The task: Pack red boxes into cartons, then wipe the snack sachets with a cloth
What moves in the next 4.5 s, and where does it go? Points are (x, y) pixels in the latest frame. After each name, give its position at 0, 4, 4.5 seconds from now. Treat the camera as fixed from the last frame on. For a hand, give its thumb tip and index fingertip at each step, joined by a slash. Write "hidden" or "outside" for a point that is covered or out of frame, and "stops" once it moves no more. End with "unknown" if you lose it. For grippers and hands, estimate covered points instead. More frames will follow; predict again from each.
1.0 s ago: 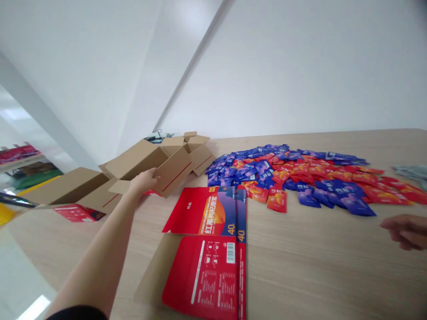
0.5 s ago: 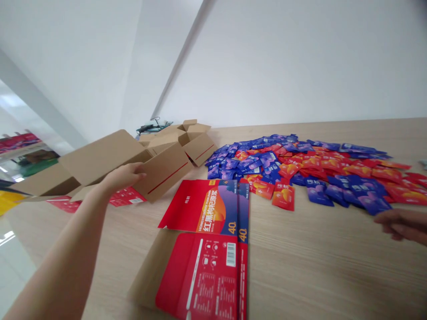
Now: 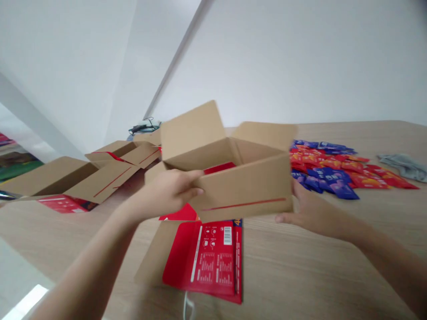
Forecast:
open red cardboard box: (223, 169) (129, 157) (140, 170)
left hand: (199, 191)/(194, 194) (156, 166)/(154, 163) (161, 176)/(158, 172)

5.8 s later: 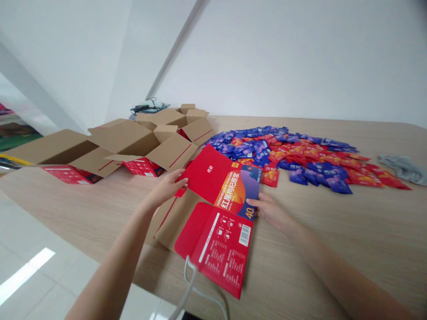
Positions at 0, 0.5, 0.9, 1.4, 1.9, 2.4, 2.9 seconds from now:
red printed cardboard box: (210, 213) (342, 177) (324, 198) (306, 215) (303, 227) (304, 228) (316, 263)
left hand: (192, 179)/(191, 176) (246, 213)/(250, 193) (263, 224)/(260, 219) (240, 202)/(246, 201) (237, 187)/(239, 178) (280, 240)/(276, 248) (270, 234)/(261, 244)
right hand: (244, 200)/(243, 194) (345, 221)/(342, 211) (409, 260)/outside (386, 272)/(386, 258) outside (349, 229)/(331, 226) outside/(383, 285)

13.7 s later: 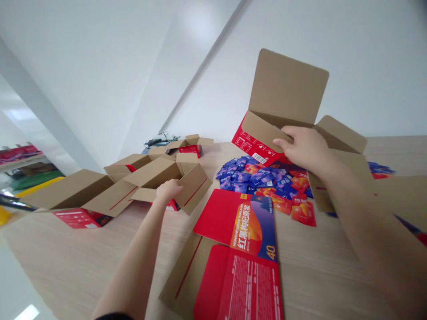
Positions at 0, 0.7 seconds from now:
open red cardboard box: (167, 182) (186, 161)
open red cardboard box: (290, 138) (249, 143)
left hand: (181, 188)/(179, 187) (200, 161)/(197, 160)
right hand: (276, 140)/(279, 144) (248, 146)/(252, 150)

